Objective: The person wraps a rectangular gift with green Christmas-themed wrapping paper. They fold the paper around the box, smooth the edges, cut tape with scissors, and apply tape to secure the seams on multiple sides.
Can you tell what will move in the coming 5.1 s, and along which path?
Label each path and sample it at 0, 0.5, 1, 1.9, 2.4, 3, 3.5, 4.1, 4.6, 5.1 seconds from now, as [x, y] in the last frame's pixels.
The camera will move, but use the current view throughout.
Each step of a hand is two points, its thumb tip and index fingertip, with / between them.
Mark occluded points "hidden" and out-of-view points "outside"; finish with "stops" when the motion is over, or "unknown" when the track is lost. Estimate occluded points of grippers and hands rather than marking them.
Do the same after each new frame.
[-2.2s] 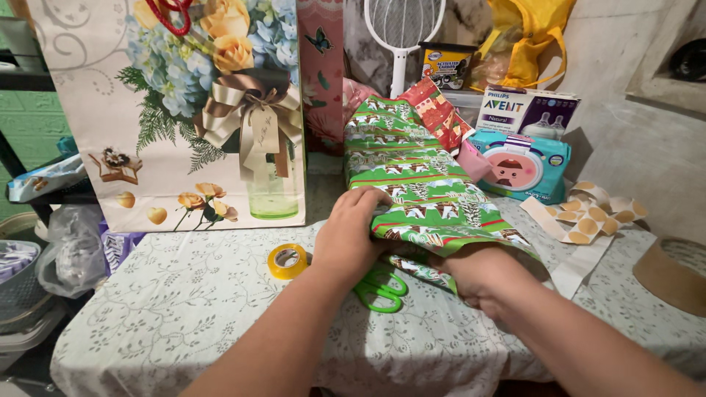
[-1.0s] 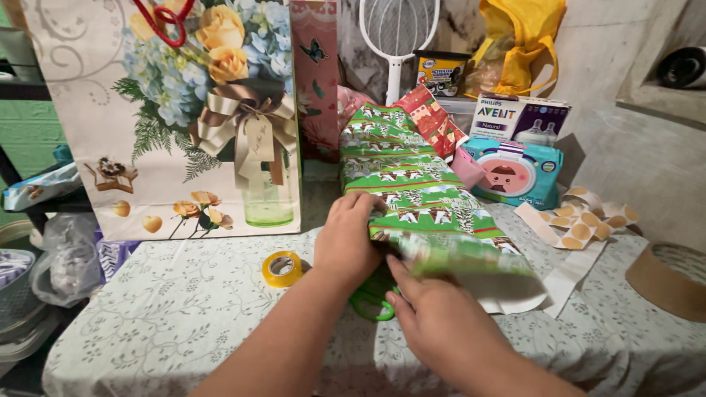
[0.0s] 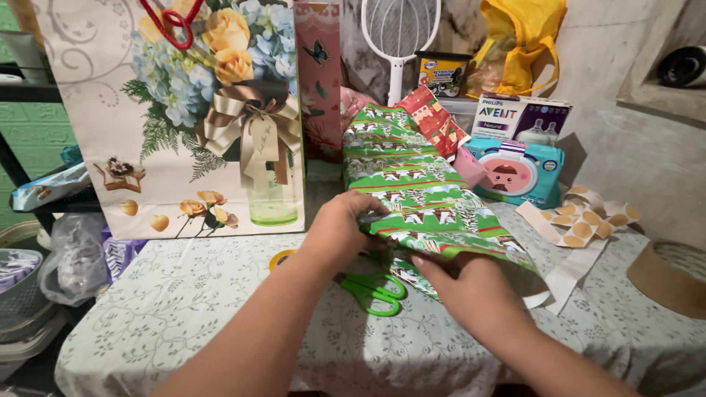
left hand: [379, 248]/[384, 213] [371, 245]/[394, 207] [386, 248]/[395, 205] [379, 251]/[387, 206] [379, 234]/[376, 201] [399, 250]/[400, 197] [401, 248]/[419, 202] [414, 228]/[416, 204] [399, 246]/[365, 208] [411, 234]/[390, 248]
right hand: [418, 261]/[421, 253] [422, 276]/[427, 295] [392, 289]/[387, 271] [414, 307]/[422, 277] [508, 278]/[500, 266] [507, 254]/[497, 249] [508, 276]/[518, 276] [438, 275]/[440, 259] [485, 270]/[461, 251] [455, 261]/[443, 251]

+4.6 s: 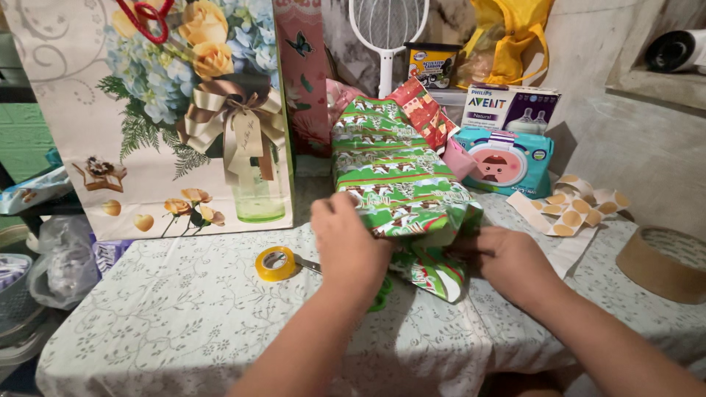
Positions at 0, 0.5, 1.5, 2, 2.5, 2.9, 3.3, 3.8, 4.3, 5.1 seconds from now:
left hand: [389, 240]/[354, 202] [401, 227]/[380, 242] [410, 264]/[411, 256] [422, 276]/[419, 264] [420, 277]/[413, 257] [413, 271]/[422, 249] [397, 258]/[416, 229] [425, 238]/[416, 238] [416, 250]/[409, 248] [433, 283]/[408, 260]
right hand: [477, 261]/[452, 243] [447, 253]/[435, 244] [478, 259]/[455, 250] [440, 272]/[437, 252] [463, 275]/[464, 259] [453, 274]/[444, 259] [453, 274]/[427, 257] [449, 269]/[431, 253] [455, 272]/[424, 260] [452, 299]/[433, 257]

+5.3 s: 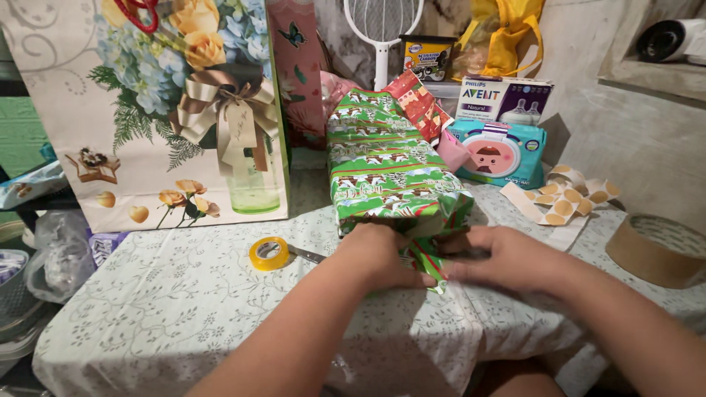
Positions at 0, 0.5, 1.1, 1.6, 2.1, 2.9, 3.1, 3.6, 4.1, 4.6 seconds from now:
left hand: [430, 289]/[402, 248] [430, 307]/[408, 245] [379, 250]/[398, 241] [372, 246]/[383, 240] [403, 283]/[389, 242] [412, 295]/[408, 275] [411, 279]/[407, 267] [411, 268]/[398, 260] [411, 247]/[389, 245] [408, 252]/[375, 242]
right hand: [446, 275]/[434, 253] [463, 239]/[459, 243] [453, 256]/[440, 234] [438, 260]/[424, 242] [427, 279]/[418, 246] [444, 294]/[428, 270] [444, 297]/[427, 267] [435, 265]/[435, 257] [422, 253]/[418, 239] [424, 260]/[431, 250]

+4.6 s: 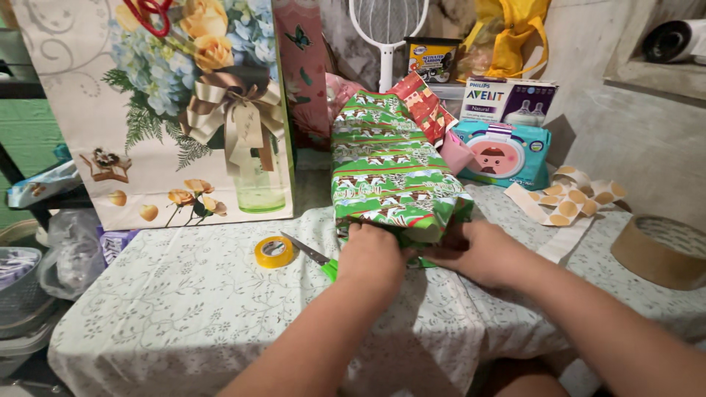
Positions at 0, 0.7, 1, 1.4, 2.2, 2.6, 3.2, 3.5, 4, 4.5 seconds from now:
left hand: [413, 253]/[380, 243] [412, 258]/[388, 241] [411, 260]/[387, 239] [411, 265]/[389, 247] [406, 266]/[386, 249] [406, 270]/[388, 260] [409, 270]/[388, 258] [410, 276]/[393, 234] [402, 271]/[384, 261] [410, 247]/[391, 245]
right hand: [428, 261]/[437, 252] [425, 283]/[414, 257] [425, 283]/[410, 262] [430, 282]/[427, 269] [438, 289]/[429, 271] [445, 296]/[429, 270] [449, 291]/[436, 267] [450, 312]/[431, 279] [447, 302]/[435, 275] [436, 274]/[434, 268]

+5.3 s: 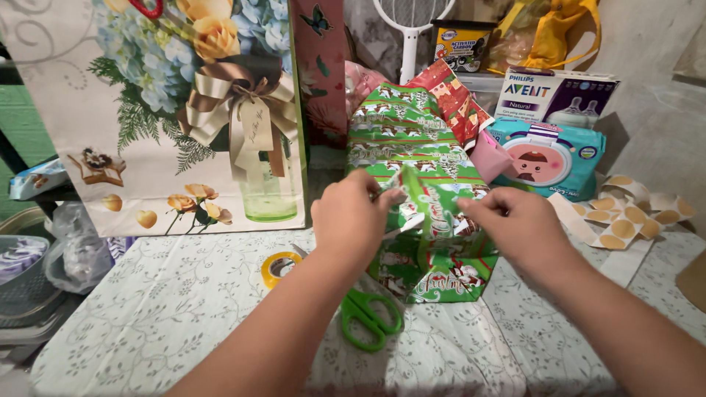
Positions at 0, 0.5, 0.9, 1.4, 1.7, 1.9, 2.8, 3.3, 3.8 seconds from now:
gift in green Christmas wrapping paper: [417, 190] [416, 187] [418, 192] [416, 189] [418, 190] [417, 189] [413, 175] [422, 182] [420, 185]
left hand: [396, 195]/[373, 194] [442, 222]/[433, 193] [440, 231]/[433, 204] [417, 269]/[415, 264] [432, 321]/[424, 287] [434, 322]/[425, 288] [419, 237]/[395, 227] [426, 295]/[400, 260] [425, 273]/[414, 272]
right hand: [461, 207]/[472, 222] [465, 218]/[446, 195] [479, 231]/[483, 198] [459, 315]/[462, 300] [459, 309]/[446, 281] [457, 310]/[440, 278] [454, 231]/[474, 219] [457, 298]/[475, 268] [455, 276]/[469, 285]

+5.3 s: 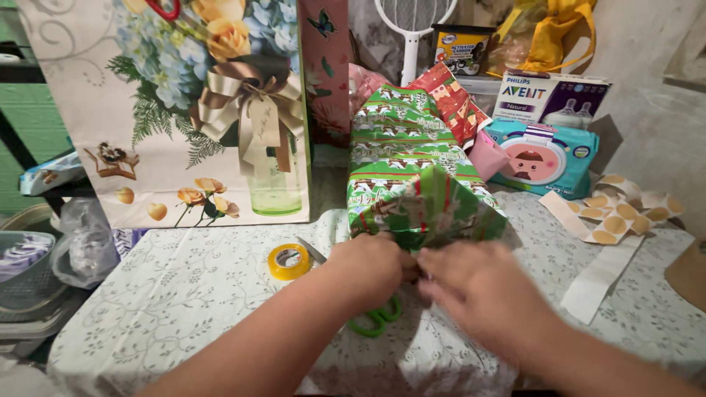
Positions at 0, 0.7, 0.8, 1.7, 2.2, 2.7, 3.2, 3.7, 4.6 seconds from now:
gift in green Christmas wrapping paper: [416, 179] [418, 179] [423, 177] [372, 175] stops
small yellow tape roll: [289, 261] [289, 261] [289, 261] [292, 259] [278, 231] [260, 210] [307, 225] [309, 218] [270, 210]
green-handled scissors: [370, 315] [370, 315] [370, 315] [354, 286] [358, 290] [383, 265] [385, 183] [395, 174] [336, 256]
left hand: [410, 276]/[413, 271] [414, 275]/[426, 258] [410, 276]/[425, 258] [313, 279]/[292, 246] [300, 250]/[283, 213] [283, 237]/[250, 182] [320, 264]/[277, 185] [288, 228]/[290, 201] [266, 227]/[270, 204]
right hand: [426, 295]/[424, 264] [438, 299]/[428, 267] [445, 305]/[433, 269] [370, 311]/[385, 293] [385, 315]/[395, 297] [380, 291]/[397, 298] [359, 224]/[341, 224] [363, 220]/[351, 228] [343, 262]/[355, 251]

